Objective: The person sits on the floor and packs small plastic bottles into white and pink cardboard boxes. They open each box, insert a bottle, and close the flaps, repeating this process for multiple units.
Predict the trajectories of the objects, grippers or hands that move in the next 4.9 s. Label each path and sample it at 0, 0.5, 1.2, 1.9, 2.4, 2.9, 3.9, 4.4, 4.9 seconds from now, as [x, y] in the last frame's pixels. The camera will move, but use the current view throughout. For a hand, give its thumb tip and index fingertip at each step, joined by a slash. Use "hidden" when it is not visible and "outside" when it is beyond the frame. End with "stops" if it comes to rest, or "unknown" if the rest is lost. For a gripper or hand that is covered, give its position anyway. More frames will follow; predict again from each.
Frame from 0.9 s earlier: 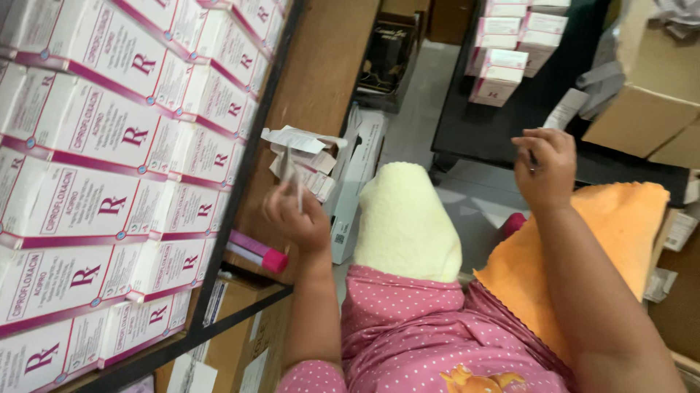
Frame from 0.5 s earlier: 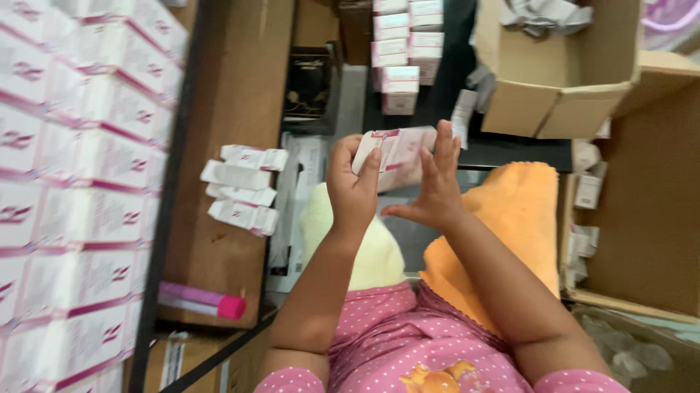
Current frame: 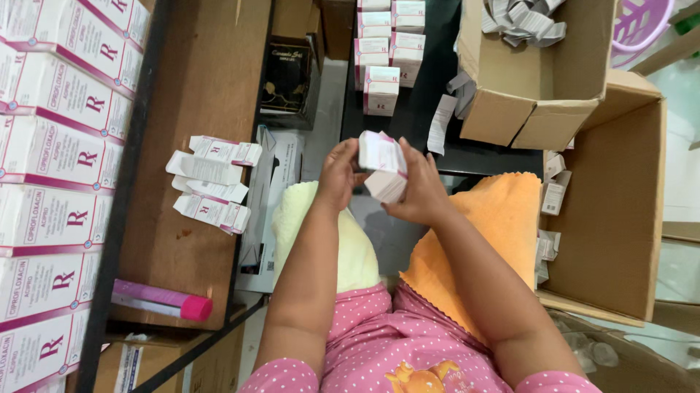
white and pink medicine box: [383, 165] [395, 161] [381, 158] [356, 151] [358, 153] [353, 156] [369, 146] [364, 133] [364, 133]
folded white paper leaflet: [441, 123] [441, 123] [441, 123] [441, 123] [441, 123] [441, 123] [441, 123] [415, 133] [463, 130]
left hand: [355, 144]/[363, 141] [410, 195]/[369, 132] [369, 157]/[375, 142] [339, 163]/[355, 148] [344, 169]/[355, 144] [369, 180]/[337, 148] [376, 187]/[342, 142] [328, 159]/[305, 142] [389, 199]/[352, 173]
right hand: [385, 208]/[405, 141] [400, 177]/[408, 142] [391, 178]/[397, 141] [377, 185]/[375, 172] [382, 181]/[383, 177] [388, 177]/[384, 167] [394, 140]/[385, 134] [412, 167]/[418, 142] [405, 175]/[408, 168]

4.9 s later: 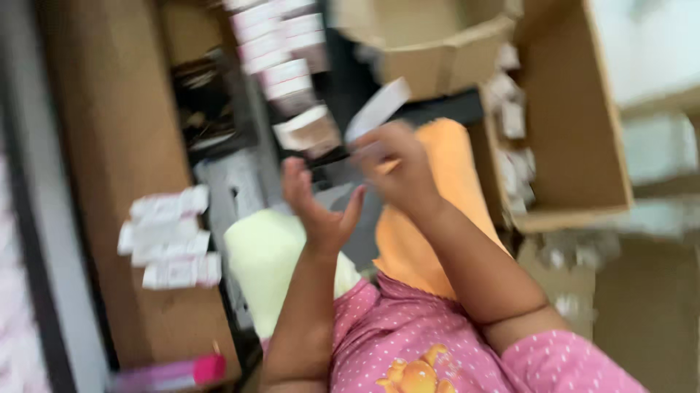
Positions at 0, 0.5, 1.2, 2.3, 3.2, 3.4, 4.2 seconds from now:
folded white paper leaflet: [377, 109] outside [659, 217] [582, 209] [674, 184] outside [379, 113]
small clear plastic bottle: hidden hidden hidden hidden [602, 278] [647, 232] [357, 142]
left hand: [356, 188]/[305, 172] [507, 209]/[511, 194] [546, 186]/[550, 186] [543, 187]/[539, 190] [525, 169]/[527, 169] [517, 174]/[518, 163] [316, 146]/[342, 130]
right hand: [364, 158]/[365, 150] [544, 210]/[540, 198] [509, 308]/[515, 309] [470, 309]/[480, 308] [616, 287]/[611, 278] [680, 250]/[649, 214] [354, 174]/[374, 128]

